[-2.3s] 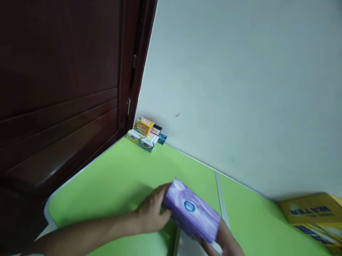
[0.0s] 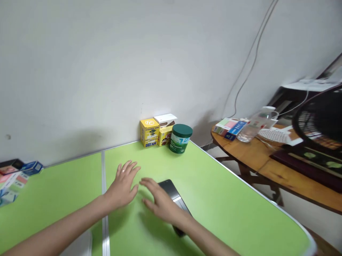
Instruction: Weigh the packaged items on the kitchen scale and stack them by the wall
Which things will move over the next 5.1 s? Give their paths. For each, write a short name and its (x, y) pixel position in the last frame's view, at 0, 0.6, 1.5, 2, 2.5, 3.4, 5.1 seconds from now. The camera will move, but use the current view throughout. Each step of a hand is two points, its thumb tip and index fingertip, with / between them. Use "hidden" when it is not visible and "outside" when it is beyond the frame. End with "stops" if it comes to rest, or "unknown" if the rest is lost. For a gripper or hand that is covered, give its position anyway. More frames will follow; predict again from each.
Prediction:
yellow cube box: (149, 132) (152, 131) (118, 206) (73, 242) (74, 209) (53, 160) (44, 161)
left hand: (134, 184)/(141, 169) (150, 137)/(152, 129) outside/(84, 180) outside/(12, 243) outside/(25, 219) (52, 186)/(40, 177) (145, 225)/(153, 220)
right hand: (145, 200)/(138, 183) (161, 135)/(157, 128) (120, 244)/(117, 186) outside/(81, 218) (50, 227)/(62, 195) (44, 169)/(52, 159) (143, 237)/(135, 226)

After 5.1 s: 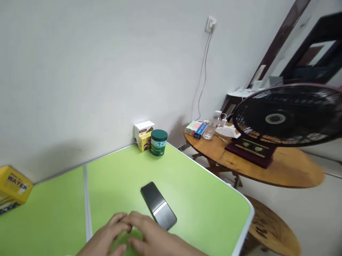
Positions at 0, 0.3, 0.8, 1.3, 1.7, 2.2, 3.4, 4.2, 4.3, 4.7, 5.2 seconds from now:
long yellow snack box: (145, 141) (145, 141) (147, 138) (128, 159) (83, 246) outside outside outside stops
left hand: (131, 231)/(138, 225) (142, 161)/(147, 161) (144, 141)/(145, 137) (118, 165)/(117, 154) outside/(26, 248) outside outside outside outside outside outside
right hand: (129, 243)/(120, 235) (146, 176)/(142, 164) (146, 151)/(145, 140) (142, 165)/(144, 152) (100, 250)/(93, 226) outside outside outside outside outside outside

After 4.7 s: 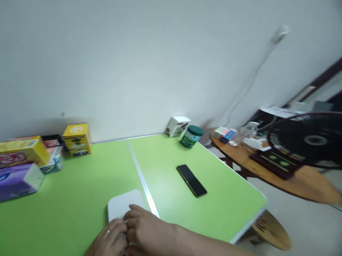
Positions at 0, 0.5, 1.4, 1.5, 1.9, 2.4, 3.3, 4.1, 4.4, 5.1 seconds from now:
white Super Meal box: (178, 126) (178, 126) (178, 124) (179, 124) (174, 127) (161, 171) (143, 194) (108, 154) (107, 145) (97, 143)
left hand: (116, 239)/(128, 245) (180, 205)/(189, 209) (184, 124)/(184, 117) (184, 125)/(184, 119) (181, 127)/(179, 121) (166, 175)/(158, 158) (123, 243)/(115, 194) (93, 175)/(88, 165) (98, 157)/(100, 152) (95, 179)/(93, 167)
right hand: outside/(132, 245) (186, 207)/(187, 210) (190, 150)/(186, 143) (193, 152)/(189, 145) (201, 157)/(195, 151) (189, 187)/(178, 155) (151, 216)/(143, 183) (100, 164)/(112, 154) (98, 158)/(105, 152) (101, 183)/(104, 171)

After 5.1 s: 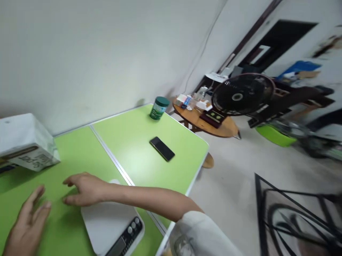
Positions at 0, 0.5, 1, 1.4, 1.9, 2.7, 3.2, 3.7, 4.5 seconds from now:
green lidded tub: (159, 108) (159, 108) (159, 108) (160, 107) (160, 122) (119, 219) (83, 228) outside outside
left hand: (51, 200)/(43, 183) (128, 236)/(130, 207) (172, 128)/(169, 120) (162, 109)/(159, 98) (164, 135)/(158, 111) outside outside/(42, 242) outside (10, 203)/outside
right hand: (61, 203)/(64, 182) (141, 226)/(132, 212) (172, 125)/(170, 118) (166, 107)/(168, 99) (167, 126)/(165, 110) (138, 232)/(129, 174) (87, 254)/(60, 206) outside (25, 189)/outside

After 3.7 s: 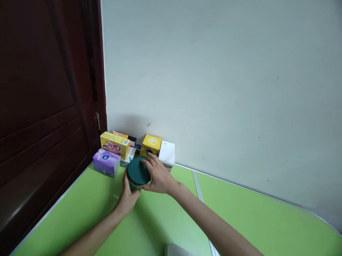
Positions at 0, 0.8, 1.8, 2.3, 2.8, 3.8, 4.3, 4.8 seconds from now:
white Super Meal box: (167, 154) (167, 154) (164, 158) (173, 168) outside outside outside (313, 195)
green lidded tub: (139, 175) (146, 163) stops
left hand: (140, 187)/(127, 169) (143, 180)/(134, 163) (154, 211)/(160, 194) (152, 204)/(157, 190) outside/(184, 250) unknown
right hand: (141, 190)/(141, 161) (158, 183)/(152, 170) (168, 166)/(177, 156) (182, 169)/(190, 160) outside outside outside (318, 214)/(334, 214)

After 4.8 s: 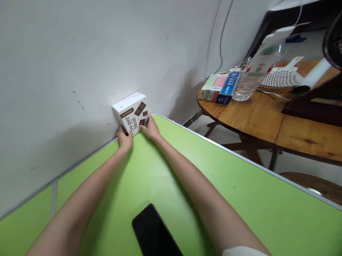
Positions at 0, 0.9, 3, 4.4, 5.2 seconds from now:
green lidded tub: outside outside hidden (115, 131) outside
left hand: (132, 133)/(123, 124) outside outside (122, 142)/(109, 135) outside
right hand: (140, 126)/(147, 115) outside unknown

